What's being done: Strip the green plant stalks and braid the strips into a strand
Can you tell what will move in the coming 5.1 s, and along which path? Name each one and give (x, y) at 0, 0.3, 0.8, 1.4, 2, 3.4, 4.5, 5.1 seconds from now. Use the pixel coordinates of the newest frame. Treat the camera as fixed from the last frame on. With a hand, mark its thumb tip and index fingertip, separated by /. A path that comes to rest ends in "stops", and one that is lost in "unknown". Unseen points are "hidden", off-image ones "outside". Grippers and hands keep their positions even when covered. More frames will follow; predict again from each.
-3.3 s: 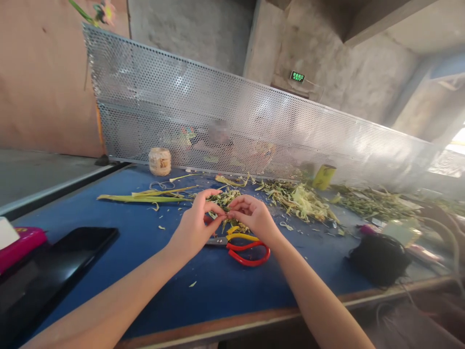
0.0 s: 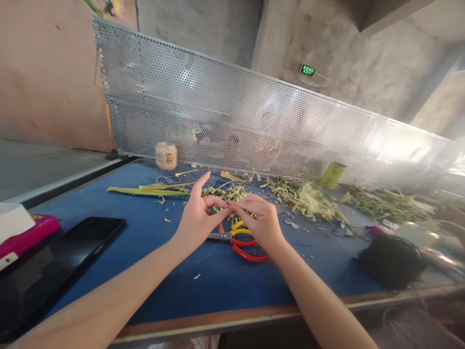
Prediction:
left hand: (233, 208)/(210, 173) (232, 208)/(212, 176) (233, 213)/(218, 177) (233, 215)/(225, 182) (234, 216)/(214, 172) (233, 209)/(205, 180) (235, 212)/(210, 173) (234, 212)/(209, 172)
right hand: (234, 207)/(225, 203) (235, 206)/(227, 204) (235, 211)/(233, 205) (239, 211)/(238, 204) (235, 212)/(234, 205) (239, 208)/(227, 207) stops

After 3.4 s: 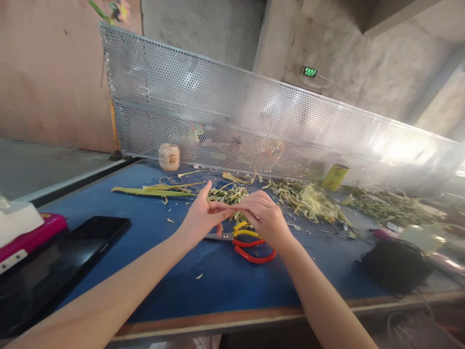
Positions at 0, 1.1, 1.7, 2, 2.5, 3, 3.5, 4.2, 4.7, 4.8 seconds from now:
left hand: (236, 210)/(208, 181) (238, 213)/(213, 175) (237, 213)/(213, 174) (238, 213)/(212, 173) (237, 211)/(217, 172) (233, 205)/(219, 176) (232, 206)/(216, 198) (234, 211)/(220, 207) stops
right hand: (242, 208)/(230, 208) (242, 209)/(231, 210) (241, 209)/(232, 210) (241, 210)/(232, 210) (242, 210)/(232, 210) (238, 211)/(231, 212) (232, 220)/(229, 220) (233, 214)/(234, 212) (231, 218)/(233, 215) (231, 218)/(233, 215)

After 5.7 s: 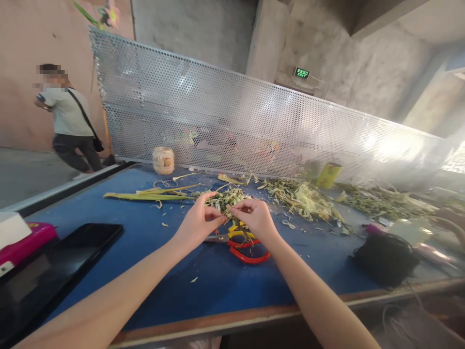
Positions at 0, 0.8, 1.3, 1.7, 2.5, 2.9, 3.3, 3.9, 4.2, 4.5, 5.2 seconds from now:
thin braided strand of plant strips: (230, 218) (234, 224) (231, 215) (231, 215) (225, 212) (224, 211) (225, 229) (228, 227) (231, 226) (234, 232) (234, 234)
left hand: (229, 216)/(219, 193) (230, 214)/(216, 179) (228, 209)/(216, 180) (229, 212)/(218, 179) (223, 207)/(217, 186) (220, 202)/(217, 184) (217, 203)/(217, 187) (218, 203)/(218, 185) (218, 209)/(231, 186) (222, 212)/(242, 196) (225, 216)/(244, 196)
right hand: (229, 209)/(230, 213) (232, 213)/(227, 216) (233, 211)/(230, 215) (237, 209)/(234, 214) (229, 209)/(226, 214) (232, 207)/(225, 208) (227, 217)/(217, 215) (227, 209)/(223, 209) (228, 210)/(227, 198) (229, 211)/(228, 205) (232, 213)/(221, 203)

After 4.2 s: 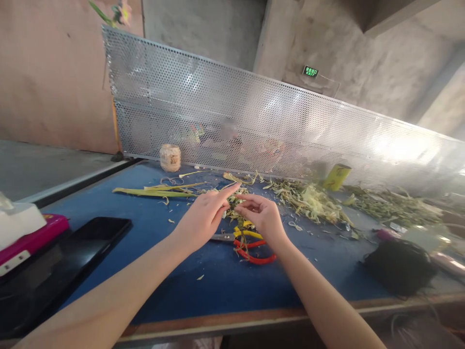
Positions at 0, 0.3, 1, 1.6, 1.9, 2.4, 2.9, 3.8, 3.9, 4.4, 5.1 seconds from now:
thin braided strand of plant strips: (239, 225) (242, 232) (242, 234) (245, 229) (244, 225) (243, 223) (240, 224) (241, 226) (236, 228) (233, 234) (237, 238)
left hand: (226, 207)/(240, 185) (230, 211)/(253, 195) (233, 215)/(255, 196) (228, 209)/(230, 173) (230, 212)/(219, 169) (233, 211)/(213, 173) (230, 211)/(216, 174) (235, 220)/(223, 185) (232, 218)/(222, 184) (232, 213)/(222, 189) (235, 219)/(234, 202)
right hand: (236, 209)/(234, 197) (237, 210)/(235, 204) (240, 212)/(229, 202) (240, 211)/(244, 180) (241, 210)/(245, 181) (238, 207)/(245, 183) (236, 209)/(242, 186) (235, 212)/(239, 191) (234, 215)/(235, 195) (238, 215)/(234, 196) (244, 218)/(236, 193)

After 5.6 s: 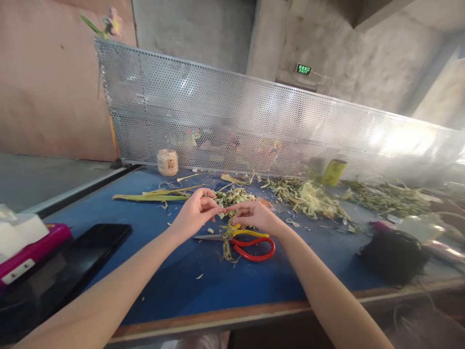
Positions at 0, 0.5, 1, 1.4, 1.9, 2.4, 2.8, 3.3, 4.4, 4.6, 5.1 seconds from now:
thin braided strand of plant strips: (227, 234) (227, 237) (228, 237) (227, 238) (227, 238) (228, 235) (226, 236) (221, 228) (201, 218) stops
left hand: (224, 209)/(216, 200) (209, 218)/(224, 198) (166, 224)/(164, 200) (113, 239)/(80, 199) (172, 232)/(180, 199) (198, 231)/(221, 200) (223, 225)/(221, 193) (223, 227)/(219, 197) (206, 199)/(202, 183) stops
right hand: (233, 222)/(227, 214) (234, 214)/(232, 209) (234, 213)/(231, 210) (234, 214)/(231, 210) (234, 215)/(231, 210) (234, 213)/(232, 207) (228, 212)/(227, 204) (223, 194)/(222, 186) (216, 227)/(206, 222) (214, 232)/(204, 225) (219, 223)/(206, 211)

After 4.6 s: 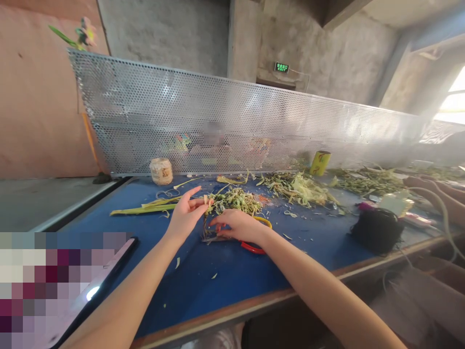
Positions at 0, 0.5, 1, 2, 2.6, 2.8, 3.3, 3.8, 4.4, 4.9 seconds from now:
thin braided strand of plant strips: (206, 222) (205, 220) (217, 220) (222, 219) (223, 218) (226, 216) (225, 215) (216, 222) (223, 224) (225, 225)
left hand: (211, 202)/(202, 187) (210, 202)/(202, 186) (221, 211)/(208, 187) (223, 219)/(223, 190) (226, 220)/(225, 191) (225, 217)/(221, 190) (226, 214)/(217, 188) (220, 207)/(206, 182) (222, 209)/(201, 186) (224, 213)/(205, 184)
right hand: (220, 233)/(209, 228) (223, 224)/(209, 215) (229, 205)/(230, 182) (226, 216)/(233, 180) (226, 217)/(228, 186) (227, 215)/(225, 190) (226, 214)/(221, 198) (222, 216)/(218, 206) (220, 214)/(219, 212) (221, 219)/(222, 216)

